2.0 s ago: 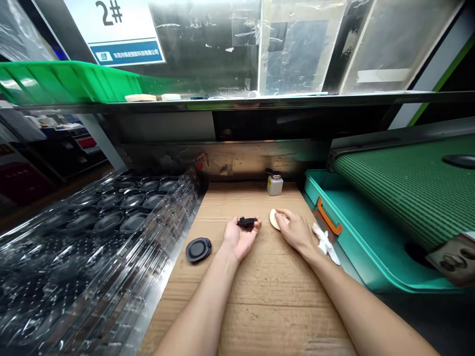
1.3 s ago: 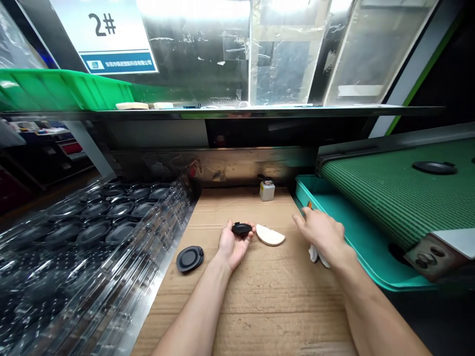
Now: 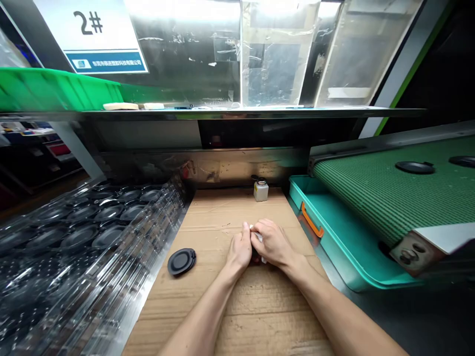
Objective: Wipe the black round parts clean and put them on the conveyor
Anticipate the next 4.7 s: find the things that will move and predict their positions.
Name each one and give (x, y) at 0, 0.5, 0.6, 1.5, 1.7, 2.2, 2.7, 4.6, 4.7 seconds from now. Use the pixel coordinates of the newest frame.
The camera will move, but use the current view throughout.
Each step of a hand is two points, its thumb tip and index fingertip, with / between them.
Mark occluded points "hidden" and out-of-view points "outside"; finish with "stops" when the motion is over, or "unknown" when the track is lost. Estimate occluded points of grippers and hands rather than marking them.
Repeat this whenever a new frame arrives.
black round plastic part: (255, 253) (241, 238) (234, 235) (241, 232) (239, 227) (245, 229) (222, 205) (216, 209) (216, 209)
cream half-round sponge: (260, 237) (260, 237) (260, 237) (256, 224) (259, 227) (261, 228) (261, 228) hidden hidden
white cloth rag: (257, 240) (266, 242) (289, 247) (302, 250) stops
left hand: (250, 225)/(262, 246) (231, 222)/(249, 232) (225, 225)/(242, 227) (234, 222)/(240, 220) (248, 227)/(236, 214) (257, 235)/(238, 212) (226, 195)/(222, 203) unknown
right hand: (256, 234)/(256, 238) (267, 228)/(266, 232) (281, 223)/(282, 229) (256, 230)/(254, 221) (259, 233)/(258, 226) stops

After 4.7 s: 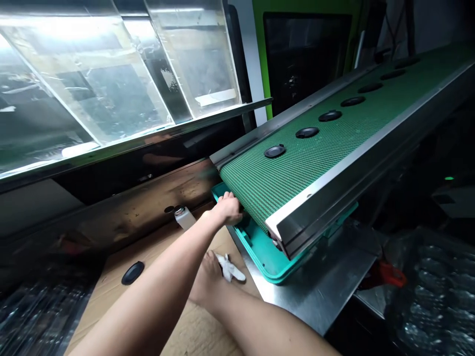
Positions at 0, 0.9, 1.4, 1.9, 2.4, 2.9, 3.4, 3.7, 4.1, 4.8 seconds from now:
black round plastic part: hidden (106, 319) (113, 329) (118, 321) (120, 318) (118, 321) (127, 313) (124, 321) (125, 317) (131, 317)
cream half-round sponge: hidden (147, 294) (152, 297) (150, 294) (137, 320) (157, 295) (161, 273) (158, 294) (159, 318) (159, 284)
right hand: (183, 273)/(185, 266) (148, 305)/(149, 287) (150, 313)/(147, 295) (149, 308)/(149, 297) (145, 317)/(142, 306) (151, 317)/(154, 285) (156, 294)/(159, 278) (158, 295)/(160, 284) (153, 307)/(159, 303) (154, 292)/(159, 284)

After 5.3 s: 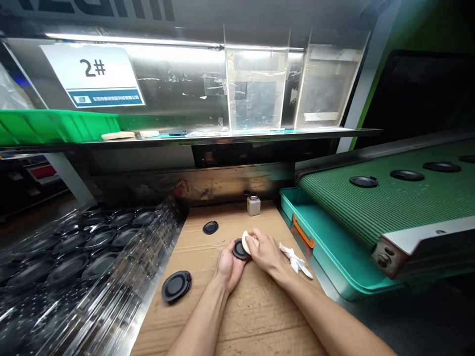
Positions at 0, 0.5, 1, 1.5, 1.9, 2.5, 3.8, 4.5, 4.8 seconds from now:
cream half-round sponge: (246, 241) (253, 256) (249, 249) (240, 245) (254, 233) (260, 237) (257, 239) (256, 237) (244, 259)
left hand: (236, 239)/(245, 236) (238, 239)/(245, 237) (239, 238)/(246, 236) (236, 239)/(244, 236) (234, 238)/(242, 236) (258, 251)/(235, 224) (252, 248)/(243, 230) (234, 238)/(244, 240) (233, 238)/(244, 237)
right hand: (248, 240)/(248, 240) (250, 248)/(251, 249) (249, 248)/(248, 248) (246, 242)/(246, 240) (255, 232)/(255, 229) (255, 240)/(255, 236) (257, 234)/(255, 229) (257, 235)/(256, 228) (248, 251)/(242, 245)

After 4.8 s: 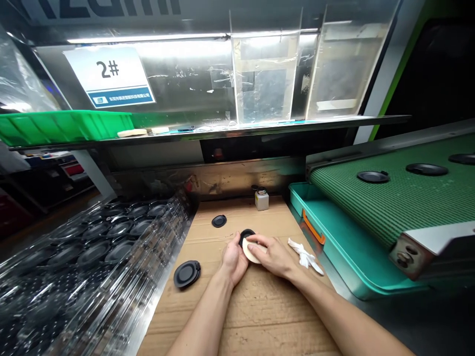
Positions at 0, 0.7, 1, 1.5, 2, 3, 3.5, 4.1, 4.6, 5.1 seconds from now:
cream half-round sponge: (251, 251) (253, 243) (250, 237) (250, 235) (271, 224) (265, 236) (275, 238) stops
white cloth rag: (305, 257) (305, 257) (305, 257) (305, 257) (305, 257) (286, 233) (279, 224) (249, 192) (220, 235) (226, 236)
left hand: (240, 231)/(251, 230) (242, 231)/(251, 229) (245, 232)/(253, 228) (244, 232)/(252, 228) (240, 232)/(250, 229) (239, 230)/(247, 225) (236, 229)/(244, 224) stops
right hand: (255, 244)/(249, 238) (254, 238)/(254, 231) (251, 236)/(253, 233) (250, 236)/(251, 233) (271, 224)/(273, 218) (273, 224)/(272, 222) (288, 223)/(286, 222) (263, 192)/(262, 191) (245, 230)/(242, 228) (243, 238)/(239, 237)

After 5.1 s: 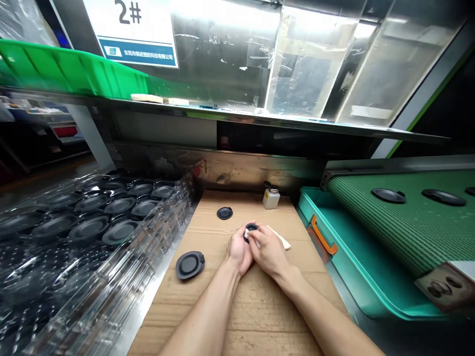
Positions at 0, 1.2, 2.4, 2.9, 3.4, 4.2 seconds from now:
white cloth rag: (248, 233) (262, 227) (268, 228) (271, 237) (275, 233) (276, 244)
right hand: (254, 236)/(249, 234) (257, 234)/(254, 235) (261, 231)/(258, 231) (260, 238)/(258, 237) (258, 238)/(256, 238) (260, 246)/(257, 245)

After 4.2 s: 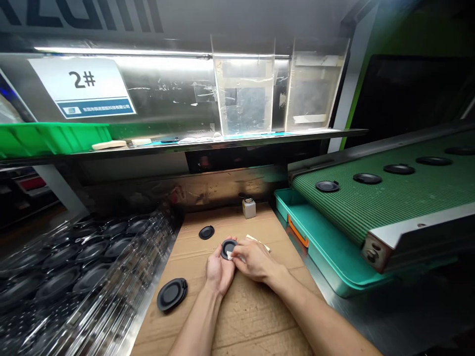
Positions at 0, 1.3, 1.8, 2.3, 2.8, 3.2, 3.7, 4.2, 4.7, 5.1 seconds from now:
black round plastic part: (229, 249) (235, 249) (225, 245) (229, 248) (232, 248) (229, 250) (234, 248) (231, 249) (239, 248) (238, 249)
cream half-round sponge: (258, 243) (258, 243) (249, 246) (232, 244) (233, 239) (229, 241) (236, 235) (254, 237) stops
white cloth rag: (231, 255) (243, 259) (261, 275) stops
left hand: (223, 245)/(229, 236) (232, 244)/(236, 239) (217, 240)/(223, 233) (222, 240)/(228, 234) (229, 241)/(235, 235) (226, 241)/(236, 234) (229, 243)/(235, 237) (225, 240)/(233, 235) (248, 258)/(228, 230) (247, 258)/(225, 229)
right hand: (237, 259)/(235, 259) (238, 259)/(236, 261) (254, 241)/(257, 239) (239, 245)/(239, 238) (239, 242)/(241, 233) (233, 245)/(238, 228) (240, 241)/(244, 228) (257, 233)/(258, 231) stops

